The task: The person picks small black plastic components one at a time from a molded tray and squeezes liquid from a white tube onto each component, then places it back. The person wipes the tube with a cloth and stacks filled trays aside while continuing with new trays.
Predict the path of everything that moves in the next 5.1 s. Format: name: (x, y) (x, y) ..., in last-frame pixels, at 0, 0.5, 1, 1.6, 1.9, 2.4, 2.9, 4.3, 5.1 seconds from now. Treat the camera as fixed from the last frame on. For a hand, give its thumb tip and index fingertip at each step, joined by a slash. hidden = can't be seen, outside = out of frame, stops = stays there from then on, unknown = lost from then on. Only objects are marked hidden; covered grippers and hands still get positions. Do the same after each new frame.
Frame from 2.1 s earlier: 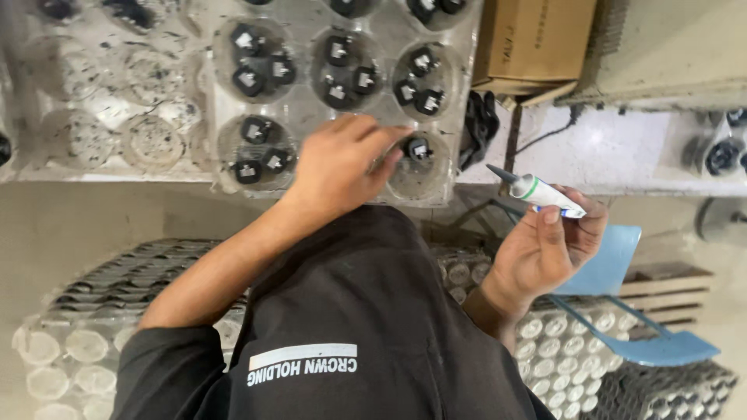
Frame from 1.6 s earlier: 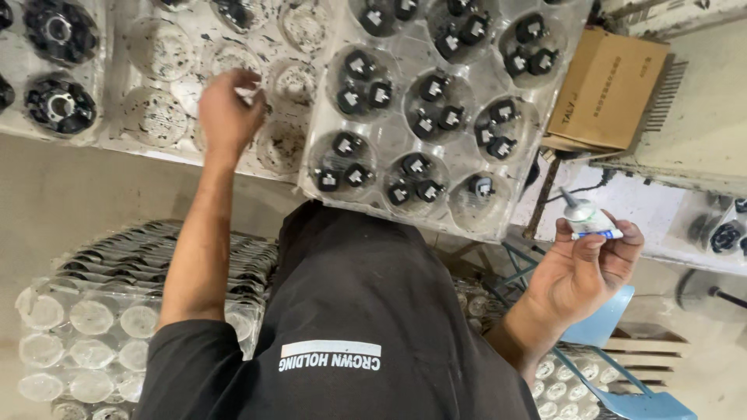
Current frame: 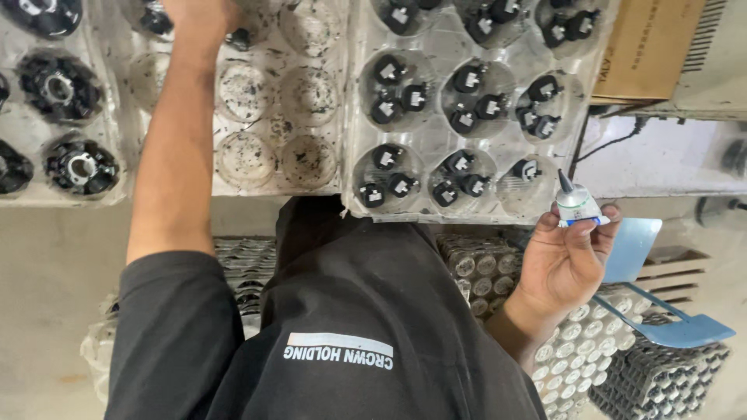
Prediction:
white glue tube: (577, 204) (631, 241) (616, 270) (625, 266) (623, 264) (635, 261) (641, 257) outside (681, 185)
small black plastic component: hidden (415, 145) (528, 202) (534, 204) (532, 200) (545, 217) (545, 217) (535, 197) (520, 199)
small black plastic component: (238, 39) (238, 39) (238, 39) (238, 39) (238, 39) (238, 39) (238, 39) hidden (253, 16)
right hand: (588, 224)/(606, 217) (630, 264)/(675, 257) (623, 285)/(658, 295) (626, 278)/(662, 291) (626, 278)/(660, 289) (642, 283)/(679, 288) (647, 274)/(683, 283) outside (701, 196)/(733, 203)

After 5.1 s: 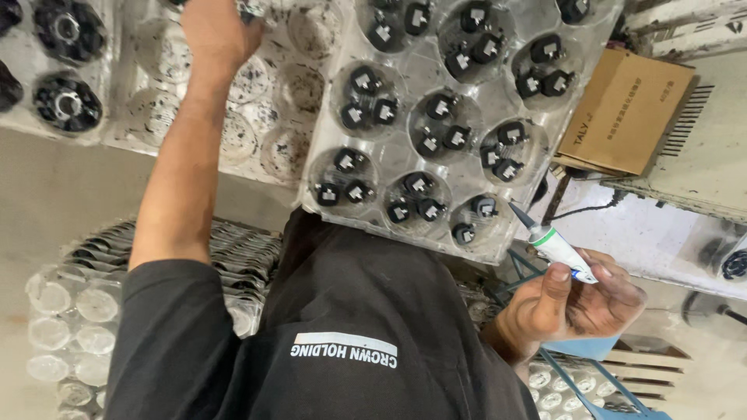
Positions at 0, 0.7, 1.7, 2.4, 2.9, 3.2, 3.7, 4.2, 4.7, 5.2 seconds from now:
white glue tube: (560, 250) (541, 270) (435, 221) (427, 220) (428, 222) (433, 220) (438, 231) (444, 237) (636, 357) (693, 371)
small black plastic component: (247, 12) hidden (377, 137) (375, 142) (375, 137) (383, 146) (391, 180) (392, 186) (487, 221) hidden
left hand: (264, 13)/outside outside (366, 153)/(385, 112) (362, 159)/(386, 113) (371, 163)/(386, 108) (375, 175)/(397, 122) (372, 195)/(400, 158) (371, 192)/(404, 177) (482, 243)/(503, 208) (496, 258)/(496, 254)
right hand: (571, 264)/(602, 278) (534, 289)/(570, 290) (428, 230)/(473, 254) (423, 226)/(459, 257) (420, 226)/(457, 255) (429, 229)/(473, 255) (437, 238)/(473, 268) (437, 246)/(481, 274) (635, 368)/(675, 403) (699, 385)/(737, 412)

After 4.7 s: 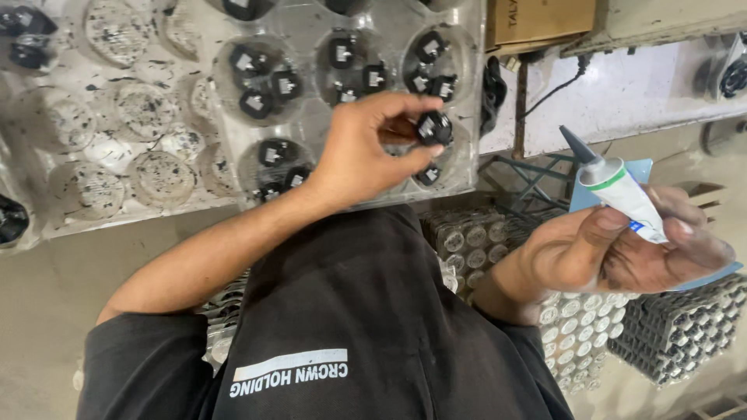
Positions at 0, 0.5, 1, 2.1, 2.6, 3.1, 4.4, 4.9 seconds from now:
white glue tube: (619, 195) (689, 185) (689, 171) hidden hidden outside outside outside
small black plastic component: (433, 128) hidden hidden (467, 135) (467, 135) (467, 135) (467, 135) hidden
stained clear molded tray: (123, 87) (123, 87) (123, 87) (150, 120) (179, 131) (164, 173) (195, 152) outside
left hand: (434, 152)/(439, 107) (471, 164)/(469, 160) (485, 175)/(492, 153) (168, 193)/(145, 203) (173, 262)/(149, 266) (157, 322)/(130, 324) outside (377, 173)/(336, 166)
right hand: (620, 206)/(670, 223) (699, 196)/outside (706, 189)/(746, 183) outside unknown

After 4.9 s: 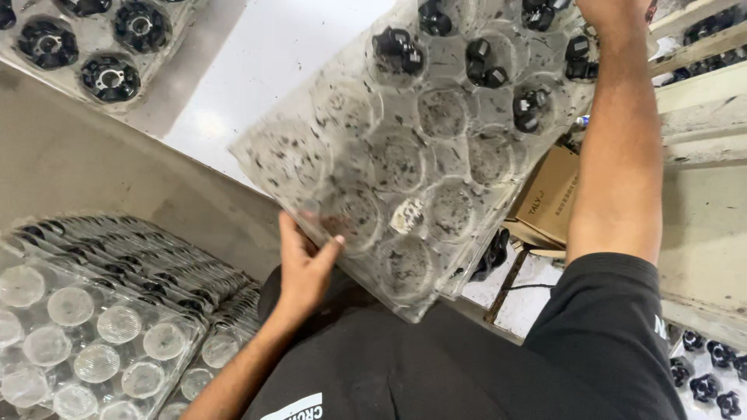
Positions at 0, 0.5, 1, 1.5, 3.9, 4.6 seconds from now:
white glue tube: outside (555, 12) (566, 166) (532, 236) (344, 159) (385, 197)
stained clear molded tray: (438, 123) (436, 129) (427, 137) (439, 146) (356, 34) (368, 65)
clear tray of round black stators: (93, 41) (93, 41) (93, 41) (93, 41) hidden (158, 57)
left hand: (334, 236)/(308, 208) (350, 270)/(343, 266) (354, 263)/(347, 266) (349, 268)/(343, 264) unknown

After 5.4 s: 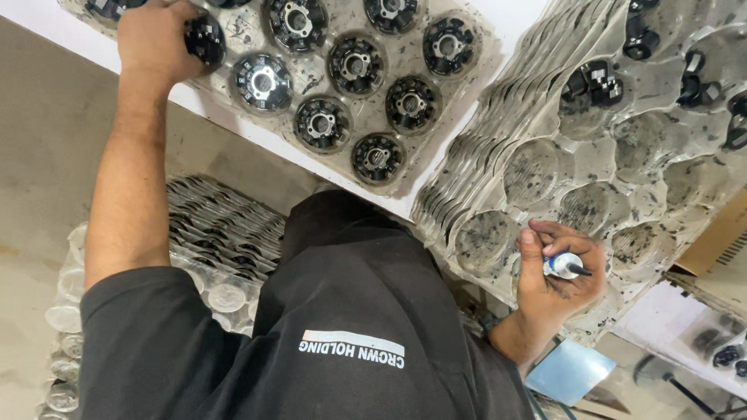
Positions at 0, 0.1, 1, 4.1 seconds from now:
white glue tube: (565, 266) (559, 267) (548, 266) (675, 378)
bunch of small black components: (203, 41) (206, 41) (202, 33) (563, 105)
left hand: (200, 60)/(196, 21) (195, 58)/(192, 25) (202, 40)/(191, 22) (566, 134)/(586, 112)
right hand: (526, 230)/(548, 251) (521, 231)/(544, 249) (514, 232)/(537, 249) (649, 328)/(666, 355)

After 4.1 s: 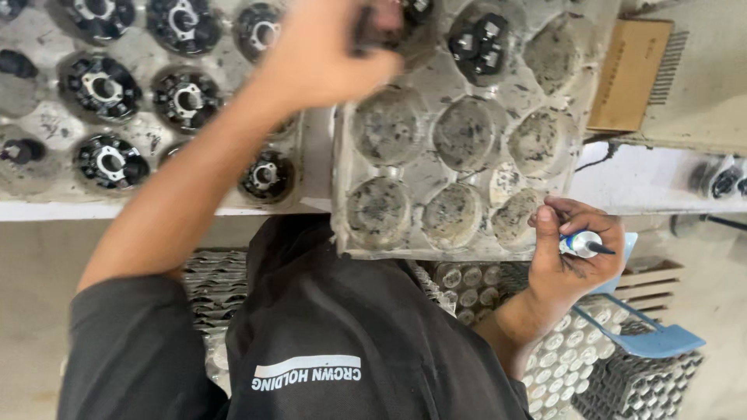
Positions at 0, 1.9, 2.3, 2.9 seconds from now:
white glue tube: (582, 244) (461, 223) (487, 240) (503, 245)
bunch of small black components: (371, 29) (483, 45) stops
bunch of small black components: hidden hidden (1, 67) (404, 122)
right hand: (544, 208)/(569, 226) (417, 203)/(442, 213) (448, 216)/(472, 225) (461, 221)/(487, 231)

